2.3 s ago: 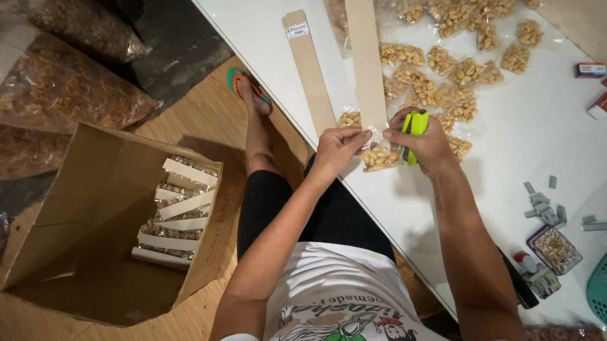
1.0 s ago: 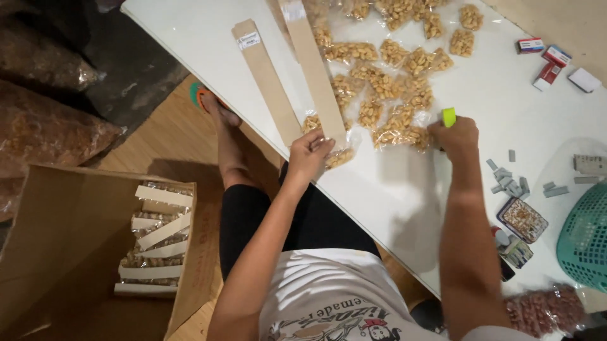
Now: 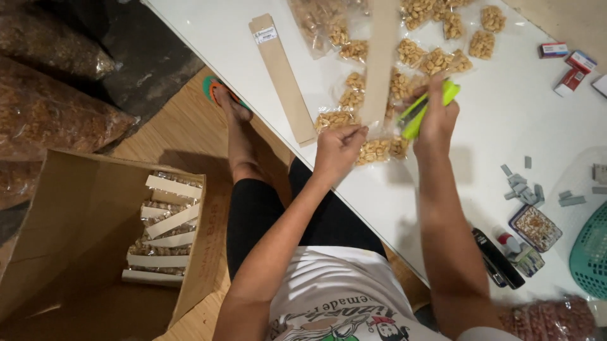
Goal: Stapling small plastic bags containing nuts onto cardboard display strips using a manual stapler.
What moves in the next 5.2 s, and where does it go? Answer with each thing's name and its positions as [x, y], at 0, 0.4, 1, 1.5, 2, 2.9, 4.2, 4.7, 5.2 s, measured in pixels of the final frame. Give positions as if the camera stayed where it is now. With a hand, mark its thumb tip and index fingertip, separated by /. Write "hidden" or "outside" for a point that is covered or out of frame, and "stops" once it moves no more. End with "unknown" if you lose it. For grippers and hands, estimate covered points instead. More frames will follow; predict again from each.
lime green stapler: [427, 110] [415, 108] [457, 132] [397, 121] [410, 107] [431, 137] [390, 112] [424, 134] [392, 132]
labeled cardboard display strip: [380, 62] [417, 60] [334, 67] [359, 71] [373, 75] [329, 95] [377, 89] [338, 105] [347, 99]
small bag of nuts: hidden hidden [359, 172] [363, 172] [366, 175] [363, 189] [369, 192] [366, 196] [367, 197]
small bag of nuts: [376, 150] [387, 153] [358, 156] hidden hidden [361, 177] [371, 180] [363, 184] [365, 186]
small bag of nuts: hidden hidden [442, 121] [369, 151] [371, 155] [357, 162] [372, 170] [359, 171] [363, 174]
small bag of nuts: hidden hidden [395, 144] hidden hidden [400, 155] [373, 157] [354, 155] [361, 160]
small bag of nuts: hidden hidden [415, 118] [415, 118] [415, 118] [415, 118] [415, 118] [390, 144] [359, 144]
left hand: [366, 131]/[369, 129] [379, 141]/[390, 138] [342, 134]/[344, 130] [359, 134]/[359, 129] [365, 134]/[371, 133] [337, 140]/[336, 137] [366, 145]/[368, 140] [338, 133]/[339, 128] [345, 128]/[351, 131]
right hand: [439, 74]/[416, 93] [427, 69]/[418, 71] [450, 136]/[462, 119] [377, 130]/[380, 115] [423, 72]/[404, 92] [407, 153]/[431, 128] [392, 73]/[384, 87] [400, 143]/[404, 133] [371, 135]/[375, 131]

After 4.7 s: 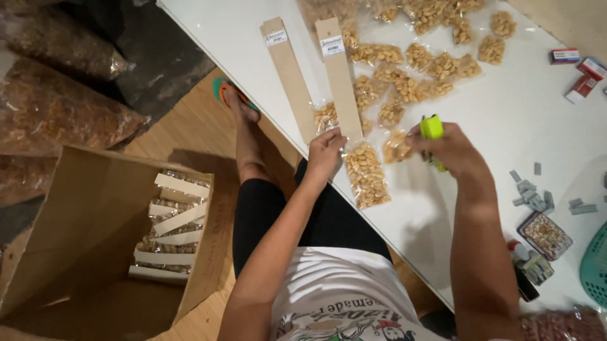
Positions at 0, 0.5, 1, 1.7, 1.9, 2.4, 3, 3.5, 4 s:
lime green stapler: [432, 137] [400, 135] [395, 107] [427, 126] [408, 137] [417, 108] [383, 107] [451, 109] [397, 137]
labeled cardboard display strip: [346, 107] [356, 101] [381, 100] [345, 123] [347, 120] [366, 112] [371, 130] [354, 133] [358, 130]
small bag of nuts: [373, 198] [373, 199] [378, 199] [375, 210] [374, 209] [371, 209] [384, 216] stops
small bag of nuts: [397, 147] [366, 146] [377, 154] [358, 158] [359, 162] hidden hidden hidden hidden
small bag of nuts: [391, 113] [391, 113] [395, 124] [401, 137] [372, 139] [369, 146] [374, 154] [363, 153] hidden
small bag of nuts: hidden hidden hidden hidden hidden hidden hidden [422, 114] [363, 144]
left hand: [345, 135]/[347, 130] [353, 130]/[358, 133] [370, 136]/[374, 151] [336, 131]/[339, 133] [334, 116]/[343, 129] [355, 130]/[359, 127] [359, 140]/[366, 136] [346, 134]/[348, 136] [350, 126]/[353, 127]
right hand: [408, 146]/[412, 136] [379, 138]/[383, 133] [403, 68]/[386, 87] [404, 136]/[414, 132] [381, 141]/[388, 137] [429, 69]/[409, 88] [382, 67]/[377, 81] [432, 118]/[441, 118] [373, 146]/[378, 140]

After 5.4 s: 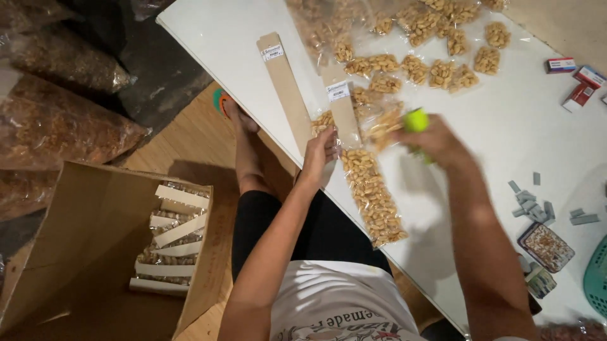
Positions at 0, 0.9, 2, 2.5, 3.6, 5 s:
lime green stapler: [416, 128] [382, 109] [387, 146] [398, 105] [390, 141] [458, 149]
labeled cardboard display strip: [354, 152] [368, 155] [359, 166] [373, 169] [367, 179] [159, 229]
small bag of nuts: [389, 236] [388, 239] [395, 252] [393, 253] [402, 266] hidden
small bag of nuts: [383, 129] [369, 153] hidden hidden hidden hidden
small bag of nuts: hidden hidden [353, 153] [373, 155] hidden hidden
small bag of nuts: hidden hidden [386, 121] hidden [360, 154] [158, 248]
left hand: [334, 123]/[340, 135] [360, 138]/[366, 138] [343, 129]/[345, 138] [362, 135]/[369, 144] [344, 133]/[350, 140] [119, 260]/[134, 271]
right hand: [390, 140]/[401, 136] [388, 68]/[378, 95] [364, 154]/[370, 149] [407, 65]/[385, 90] [364, 148]/[374, 147] [467, 131]/[455, 134]

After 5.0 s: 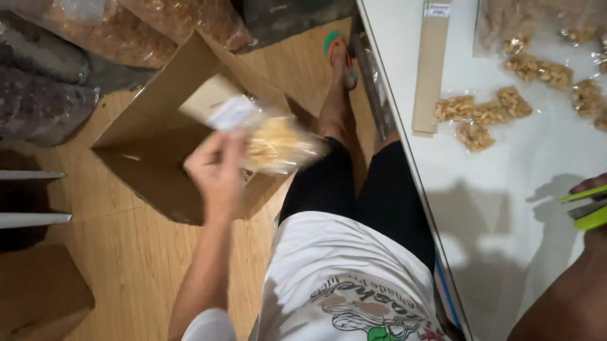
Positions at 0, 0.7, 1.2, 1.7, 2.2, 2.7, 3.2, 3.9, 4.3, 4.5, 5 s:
lime green stapler: [586, 205] [445, 135] [540, 160] [528, 156] [544, 156] [567, 139] [552, 159] [535, 164] [548, 134] [549, 133] [557, 131]
labeled cardboard display strip: [256, 128] [232, 156] stops
labeled cardboard display strip: [431, 62] [431, 62] [438, 74] [521, 60] [545, 62] outside [468, 67] [475, 49] [527, 54] [537, 58] [591, 77]
small bag of nuts: [473, 136] [488, 142] [501, 148] [471, 167] [479, 166] [505, 170] [439, 160] [444, 144] hidden hidden hidden
small bag of nuts: hidden hidden hidden hidden hidden hidden [509, 153] [496, 154] [485, 151] [484, 152] [507, 166]
left hand: [239, 132]/[246, 149] [428, 93]/[405, 93] [436, 96]/[424, 95] [495, 103]/[490, 98] [488, 138]/[488, 138] [519, 151]/[493, 167] [441, 138]/[439, 131] [447, 117]/[447, 113] [479, 124]/[475, 134] [485, 130]/[483, 133] [510, 148]/[504, 163]
right hand: outside/[591, 189] [439, 142]/[450, 121] [515, 154]/[524, 147] [491, 146]/[498, 139] [515, 139]/[525, 135] outside/[582, 107] [535, 163]/[541, 169] [515, 166]/[522, 157] [514, 132]/[524, 123] [516, 133]/[525, 123] outside/[565, 109]

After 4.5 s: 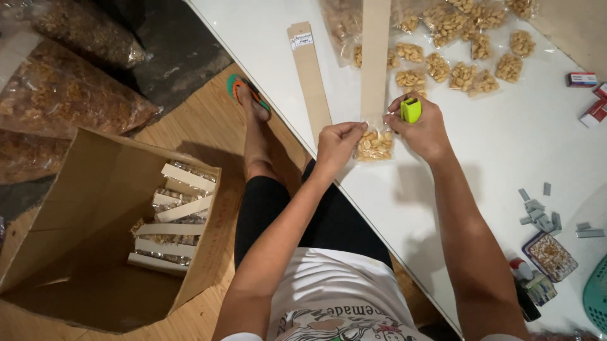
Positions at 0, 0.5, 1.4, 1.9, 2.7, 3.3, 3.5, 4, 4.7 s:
lime green stapler: [411, 110] [412, 108] [416, 140] [393, 137] [397, 104] [425, 60] [413, 91] [401, 116] [400, 101]
labeled cardboard display strip: [375, 57] [410, 62] [334, 78] [342, 69] [388, 67] [346, 88] [348, 88] [361, 72] [389, 74]
small bag of nuts: hidden hidden [367, 166] [368, 166] [380, 168] [374, 174] [376, 174] stops
small bag of nuts: [375, 142] [391, 149] [362, 147] hidden hidden hidden hidden hidden hidden
small bag of nuts: hidden hidden [412, 156] [363, 141] [383, 148] [368, 149] [369, 149] hidden hidden
small bag of nuts: [410, 79] [410, 79] [410, 79] [410, 79] [410, 79] [410, 79] [407, 85] [371, 137] [383, 140]
left hand: [367, 124]/[369, 127] [385, 135]/[389, 147] [344, 129]/[344, 126] [352, 126]/[354, 124] [375, 129]/[384, 134] [354, 131]/[356, 133] [350, 130]/[351, 131] [354, 128]/[360, 122] [374, 131]/[379, 132]
right hand: [389, 118]/[392, 109] [427, 65]/[410, 89] [412, 150]/[411, 132] [367, 144]/[377, 137] [407, 62]/[389, 70] [411, 61]/[427, 58] [404, 96]/[411, 84] [377, 122]/[381, 112] [411, 61]/[408, 75]

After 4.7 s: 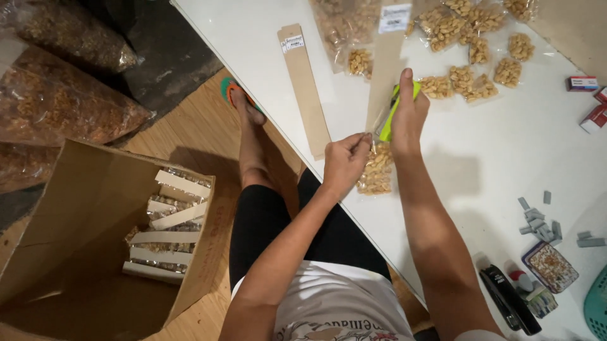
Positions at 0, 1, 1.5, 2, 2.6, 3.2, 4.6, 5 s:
lime green stapler: [396, 111] [401, 139] [406, 110] [404, 102] [435, 118] [399, 116] [464, 101] [467, 105]
labeled cardboard display strip: [384, 83] [356, 98] [380, 94] [368, 107] [366, 115] [366, 119] [363, 134] [364, 138]
small bag of nuts: [375, 187] [379, 198] [378, 198] [382, 207] [385, 208] [389, 213] [390, 221] [392, 219]
small bag of nuts: hidden [369, 145] [381, 154] [379, 155] hidden hidden hidden hidden
small bag of nuts: [435, 87] [435, 87] [435, 87] [435, 87] [396, 148] [377, 150] [374, 154] [374, 155]
small bag of nuts: hidden hidden hidden hidden [461, 75] [461, 75] [442, 102] [443, 106]
left hand: [369, 142]/[374, 142] [353, 132]/[356, 136] [367, 137]/[375, 138] [362, 135]/[368, 141] [356, 124]/[362, 127] [365, 130]/[370, 132] [358, 134]/[360, 135] [358, 135]/[361, 139]
right hand: [406, 71]/[404, 82] [375, 145]/[383, 140] [423, 69]/[402, 94] [382, 90]/[394, 95] [407, 129]/[407, 112] [376, 125]/[381, 114] [457, 107]/[471, 98] [460, 108]/[472, 93]

